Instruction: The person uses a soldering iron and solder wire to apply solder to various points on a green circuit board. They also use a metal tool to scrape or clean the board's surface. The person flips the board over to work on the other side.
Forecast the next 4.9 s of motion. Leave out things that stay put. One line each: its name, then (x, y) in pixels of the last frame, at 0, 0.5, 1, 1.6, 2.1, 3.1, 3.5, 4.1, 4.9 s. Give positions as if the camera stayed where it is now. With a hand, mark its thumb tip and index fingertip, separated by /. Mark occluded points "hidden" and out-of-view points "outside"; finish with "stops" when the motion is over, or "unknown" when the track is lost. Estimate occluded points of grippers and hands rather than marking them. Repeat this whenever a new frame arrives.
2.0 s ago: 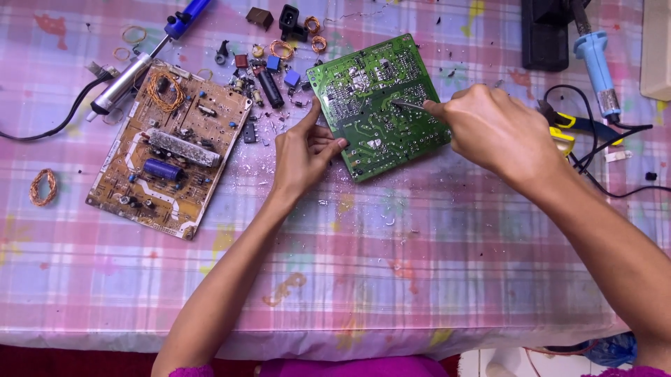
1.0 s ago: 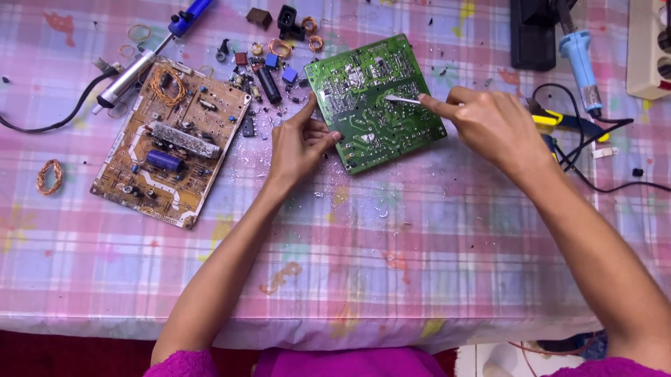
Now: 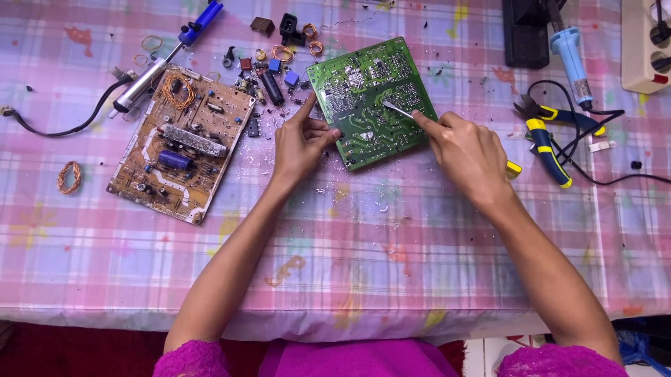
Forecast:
green circuit board: (374, 103) (372, 102) (374, 103) (372, 91) (406, 97) (394, 135) (381, 79) (376, 114) (387, 119)
yellow-handled screwdriver: (449, 136) (460, 112) (458, 115) (483, 132) (501, 135) (485, 132) (493, 126) (445, 139) (313, 130)
left hand: (339, 133)/(312, 94) (339, 135)/(316, 97) (339, 135)/(315, 96) (333, 123)/(318, 86) (334, 116)/(343, 109) (364, 145)/(363, 152) (326, 112)/(319, 95) (328, 119)/(322, 107) (323, 122)/(325, 117)
right hand: (434, 134)/(416, 121) (451, 101)/(430, 112) (445, 113)/(422, 110) (483, 122)/(479, 100) (501, 122)/(500, 100) (484, 130)/(480, 108) (494, 123)/(491, 104) (441, 143)/(429, 129) (505, 87)/(515, 92)

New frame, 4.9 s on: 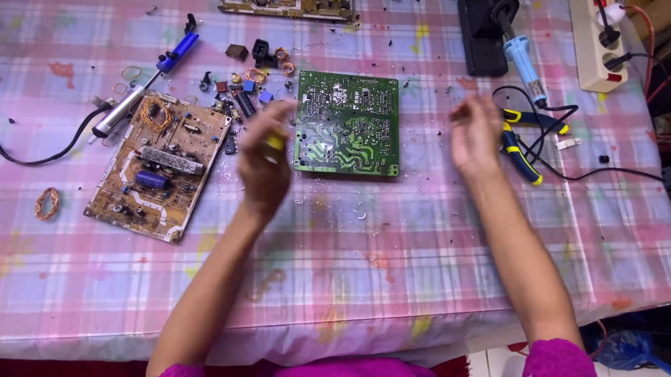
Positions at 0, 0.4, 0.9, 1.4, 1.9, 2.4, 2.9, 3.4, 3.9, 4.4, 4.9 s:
yellow-handled screwdriver: (277, 139) (258, 120) (276, 127) (314, 148) (285, 126) (293, 126) (295, 119) stops
light blue soldering iron: (519, 55) (547, 60) (459, 119) (451, 123) (452, 122) (449, 125) (428, 162) (421, 166) (436, 150) (444, 143) (447, 133)
left hand: (285, 131)/(287, 127) (260, 111)/(242, 105) (254, 117)/(235, 111) (314, 147)/(294, 134) (271, 122)/(250, 116) (280, 125)/(262, 120) (285, 117)/(265, 107) (295, 119)/(265, 112) stops
right hand: (467, 95)/(476, 98) (552, 62)/(562, 54) (483, 112)/(477, 115) (472, 113)/(468, 117) (472, 113)/(468, 115) (469, 118)/(467, 121) (432, 168)/(433, 164) (427, 172)/(426, 170) (451, 153)/(448, 147) (464, 142)/(460, 141) (468, 125)/(462, 129)

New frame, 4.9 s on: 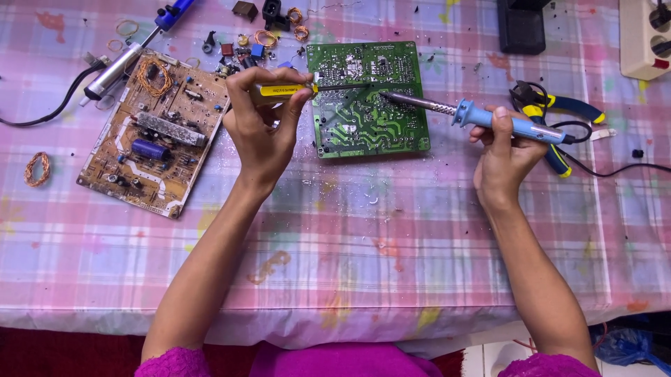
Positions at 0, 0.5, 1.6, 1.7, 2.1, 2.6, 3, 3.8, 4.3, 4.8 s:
light blue soldering iron: (474, 115) (471, 117) (451, 138) (452, 138) (459, 132) (461, 132) (470, 118) stops
right hand: (500, 108)/(492, 112) (495, 113)/(487, 113) (461, 145)/(460, 137) (462, 144)/(462, 137) (473, 136)/(469, 127) (475, 135)/(471, 127) (496, 119)/(489, 117) (497, 116)/(489, 115) (503, 113)/(497, 113) (501, 113)/(498, 114)

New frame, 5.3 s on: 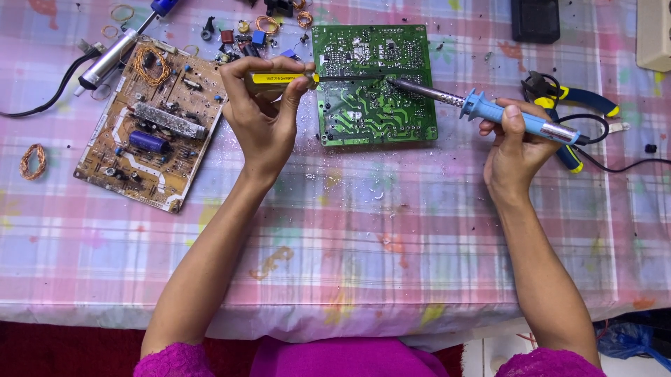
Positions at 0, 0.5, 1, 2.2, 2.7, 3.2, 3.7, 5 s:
light blue soldering iron: (484, 108) (487, 107) (485, 107) (446, 18) (433, 16) (513, 84) (483, 103) (481, 111)
right hand: (511, 106)/(505, 108) (514, 106)/(509, 106) (514, 105)/(509, 107) outside/(464, 17) (458, 7)/(467, 23) (536, 79)/(532, 82) (511, 95)/(502, 97) (500, 106)/(496, 108)

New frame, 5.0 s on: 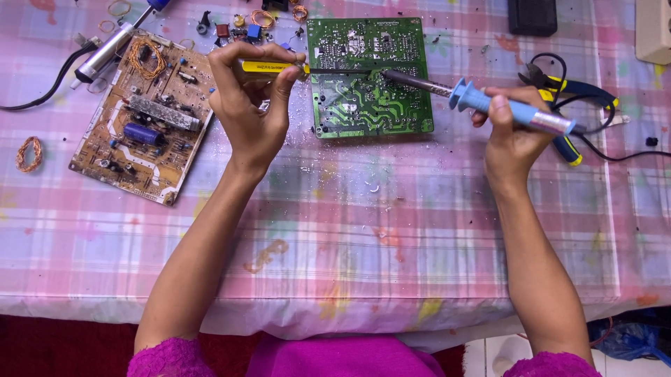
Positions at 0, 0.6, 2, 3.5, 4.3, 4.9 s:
light blue soldering iron: (477, 99) (456, 125) (481, 96) (463, 120) stops
right hand: (497, 94)/(492, 97) (463, 127)/(460, 124) (509, 90)/(503, 94) (473, 123)/(471, 114) (480, 118)/(476, 113) (482, 116)/(478, 110)

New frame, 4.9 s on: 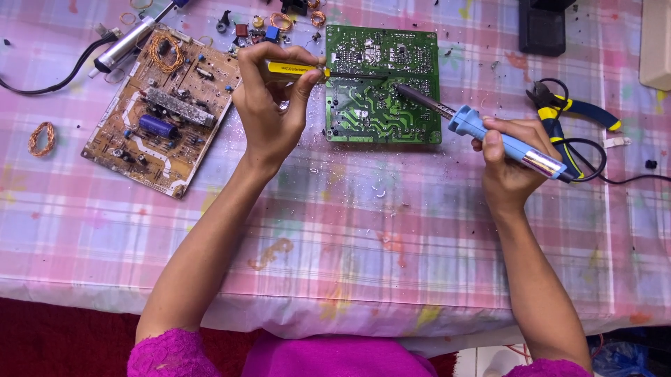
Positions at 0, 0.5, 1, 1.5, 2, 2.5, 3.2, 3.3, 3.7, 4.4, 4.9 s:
yellow-handled screwdriver: (326, 73) (327, 73) (325, 73) (326, 73) (327, 74) (326, 73) (327, 73) (326, 72) (327, 72) (318, 61) (316, 61)
light blue soldering iron: (478, 129) (478, 127) (478, 127) (477, 126) (485, 119) (489, 115) (489, 115) (490, 114) (495, 107) (477, 14) (453, 9)
left hand: (317, 69)/(288, 58) (318, 68)/(288, 58) (318, 68)/(288, 59) (319, 70)/(290, 58) (319, 68)/(289, 59) (317, 68)/(288, 56) (318, 66)/(288, 58) (318, 67)/(287, 59) (319, 65)/(287, 57) (308, 58)/(277, 45) (307, 57)/(276, 46)
right hand: (493, 128)/(489, 122) (493, 126)/(487, 121) (494, 126)/(489, 121) (493, 127)/(488, 122) (506, 116)/(500, 118) (514, 113)/(509, 113) (515, 112)/(511, 114) (516, 112)/(511, 115) (521, 100)/(518, 105) (485, 11)/(478, 3) (454, 1)/outside

